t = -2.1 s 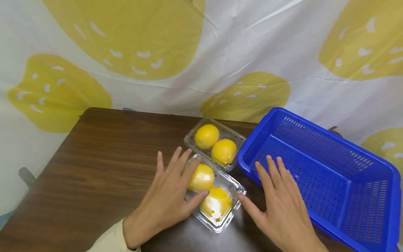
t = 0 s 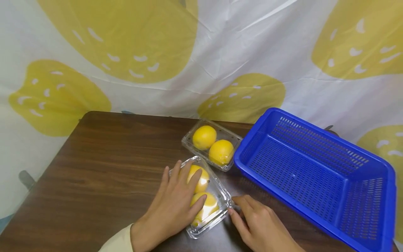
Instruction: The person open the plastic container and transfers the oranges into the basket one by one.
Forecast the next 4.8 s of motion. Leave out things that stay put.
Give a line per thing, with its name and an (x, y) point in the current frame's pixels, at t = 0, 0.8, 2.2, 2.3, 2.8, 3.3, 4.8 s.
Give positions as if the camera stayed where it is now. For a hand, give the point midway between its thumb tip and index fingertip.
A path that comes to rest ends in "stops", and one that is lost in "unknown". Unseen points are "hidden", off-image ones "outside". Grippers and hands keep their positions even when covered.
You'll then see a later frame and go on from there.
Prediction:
clear plastic clamshell container: (200, 197) (179, 198) (177, 193) (177, 193) (179, 196) (186, 197) (189, 193)
yellow orange: (205, 208) hidden (159, 195) (159, 195) (163, 196) (170, 193) (174, 186)
left hand: (205, 180) (203, 181) (210, 197) (211, 200) (218, 205) (220, 203) (221, 196)
right hand: (229, 200) (196, 235) (193, 236) (204, 229) (226, 198) (221, 205) (222, 204)

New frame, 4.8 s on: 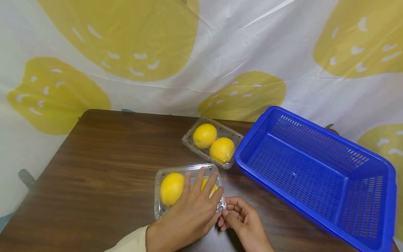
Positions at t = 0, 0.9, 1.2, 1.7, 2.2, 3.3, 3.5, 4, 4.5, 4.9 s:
left hand: (222, 195) (224, 192) (224, 192) (224, 192) (223, 191) (208, 194) (202, 194) (193, 194) (186, 195) (181, 194)
right hand: (222, 203) (224, 200) (225, 195) stops

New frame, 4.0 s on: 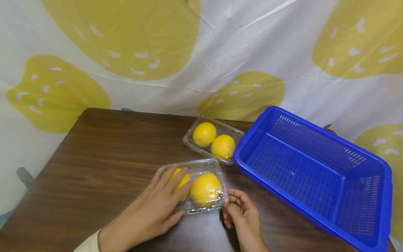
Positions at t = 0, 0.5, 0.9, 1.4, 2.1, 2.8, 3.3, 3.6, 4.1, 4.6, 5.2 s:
left hand: (193, 193) (185, 193) (181, 193) (180, 191) (180, 192) (179, 193) (179, 193) (179, 191) stops
right hand: (225, 193) (225, 193) (225, 193) (217, 202) (186, 211) (180, 208) stops

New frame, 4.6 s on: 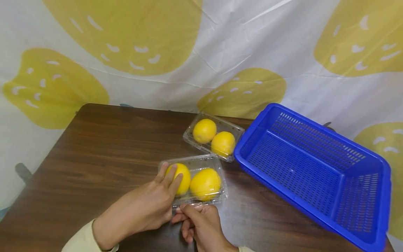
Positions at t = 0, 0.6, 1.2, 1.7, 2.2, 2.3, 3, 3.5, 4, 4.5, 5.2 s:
left hand: (178, 185) (179, 186) (177, 178) (172, 159) (162, 150) (162, 151) (166, 151) (170, 157) (169, 164) (170, 170) (171, 175)
right hand: (180, 205) (179, 204) (181, 206) (183, 206) (182, 207) (182, 207) (183, 208) (184, 206) (184, 210) (185, 211) (190, 205)

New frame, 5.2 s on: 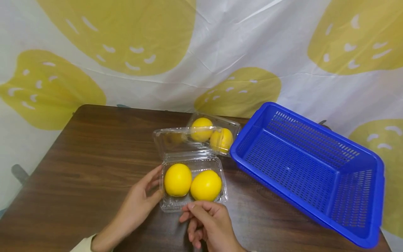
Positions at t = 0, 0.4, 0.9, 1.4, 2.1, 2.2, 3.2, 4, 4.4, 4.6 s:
left hand: (168, 174) (168, 178) (169, 180) (170, 185) stops
right hand: (187, 203) (190, 198) (193, 189) (192, 180) (184, 177) (183, 177) (182, 175) (183, 174) (186, 174) (189, 173)

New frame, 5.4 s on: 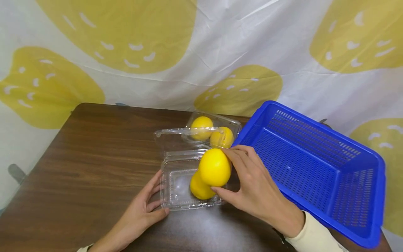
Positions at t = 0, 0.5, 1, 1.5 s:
yellow orange: (215, 167) (228, 165) (238, 161) (245, 158)
right hand: (219, 168) (231, 166) (241, 161) (248, 158)

